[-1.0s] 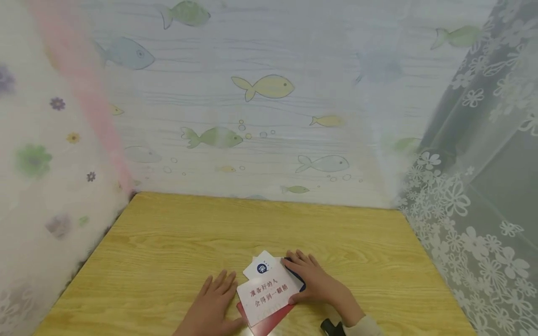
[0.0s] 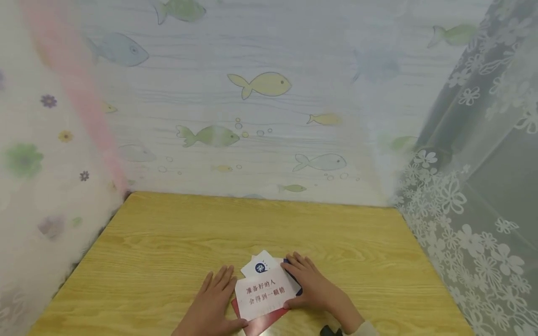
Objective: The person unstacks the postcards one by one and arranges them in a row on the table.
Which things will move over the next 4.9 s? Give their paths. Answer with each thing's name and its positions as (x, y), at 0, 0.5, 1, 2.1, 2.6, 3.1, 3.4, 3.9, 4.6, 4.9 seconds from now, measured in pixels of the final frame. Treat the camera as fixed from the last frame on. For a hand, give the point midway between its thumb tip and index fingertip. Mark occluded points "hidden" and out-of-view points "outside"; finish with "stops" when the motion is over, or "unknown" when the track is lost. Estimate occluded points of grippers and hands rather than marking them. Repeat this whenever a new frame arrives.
pale postcard with two lines of red text: (266, 291) (261, 293) (254, 288) (231, 274) (215, 260) (202, 253) (198, 243) (187, 233) (176, 225) (176, 223)
left hand: (240, 300) (234, 298) (227, 289) (205, 275) (191, 261) (180, 255) (175, 245) (165, 235) (155, 223) (154, 222)
right hand: (280, 284) (281, 289) (277, 285) (254, 270) (238, 257) (224, 250) (218, 240) (207, 231) (195, 223) unknown

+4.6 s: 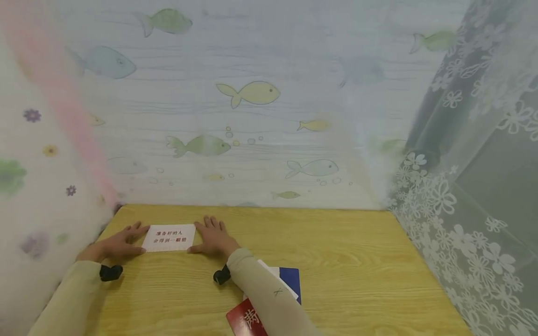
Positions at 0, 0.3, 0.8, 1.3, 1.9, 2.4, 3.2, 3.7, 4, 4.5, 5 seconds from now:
red postcard with white characters: (250, 320) (250, 320) (250, 320) (250, 320) (250, 320) (263, 310) (261, 314) (263, 317) (261, 319) (261, 318) (257, 316)
left hand: (147, 237) (146, 236) (145, 238) (147, 233) (210, 266) (230, 300) (232, 324) (233, 320) stops

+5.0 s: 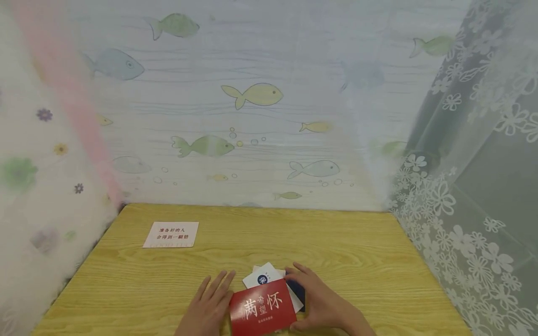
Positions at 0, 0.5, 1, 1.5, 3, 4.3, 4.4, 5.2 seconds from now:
red postcard with white characters: (262, 308) (261, 306) (258, 303) (252, 299) (222, 245) (219, 232) stops
left hand: (235, 317) (235, 312) (233, 306) (226, 299) (200, 243) (198, 230) stops
right hand: (282, 302) (282, 299) (282, 298) (276, 297) (242, 245) (237, 232) stops

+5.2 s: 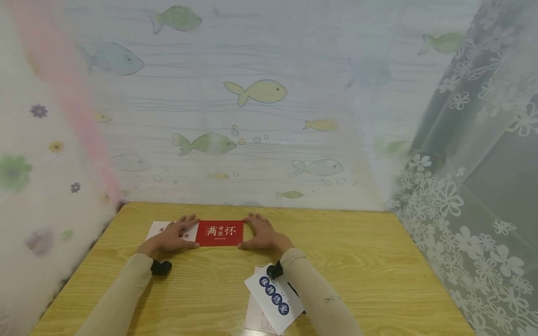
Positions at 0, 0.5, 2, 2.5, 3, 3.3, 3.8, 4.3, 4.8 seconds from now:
white postcard with four blue circles: (274, 296) (274, 296) (279, 300) (280, 304) (280, 312) (280, 310) (280, 310) (278, 311) (278, 317)
left hand: (198, 231) (198, 231) (248, 276) (257, 298) (255, 309) (254, 301) (256, 305) (252, 309) (251, 309)
right hand: (239, 233) (239, 233) (277, 286) (285, 315) (293, 316) (294, 315) stops

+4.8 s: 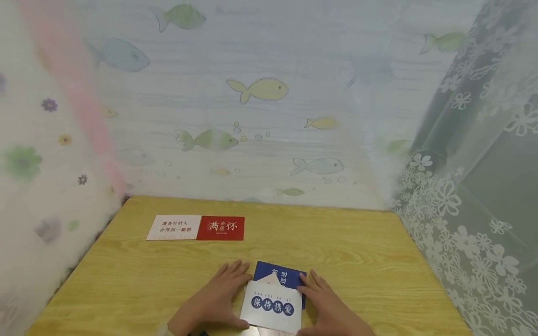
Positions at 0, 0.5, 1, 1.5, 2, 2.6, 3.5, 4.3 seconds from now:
white postcard with four blue circles: (272, 306) (272, 302) (271, 290) (272, 286) (272, 276) (270, 258) (267, 236) (265, 229)
left hand: (250, 300) (249, 297) (248, 289) (246, 286) (246, 274) (246, 256) (246, 235) (244, 228)
right hand: (293, 309) (292, 304) (295, 292) (295, 288) (294, 278) (290, 259) (285, 238) (282, 229)

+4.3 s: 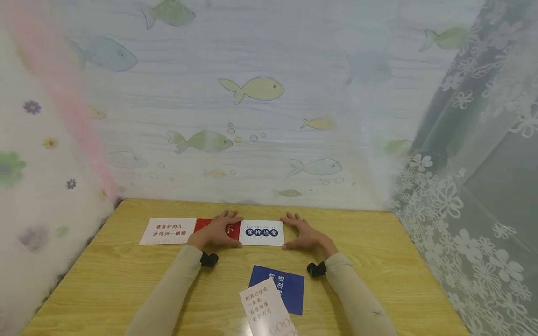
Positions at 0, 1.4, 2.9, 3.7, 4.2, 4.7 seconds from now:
pink Good Luck postcard: (267, 312) (267, 312) (264, 328) (267, 333) (266, 334) outside
dark blue postcard with white text: (282, 287) (282, 287) (282, 287) (268, 288) (266, 289) (263, 296)
right hand: (279, 232) (280, 230) (270, 331) (288, 323) (282, 325) (282, 329)

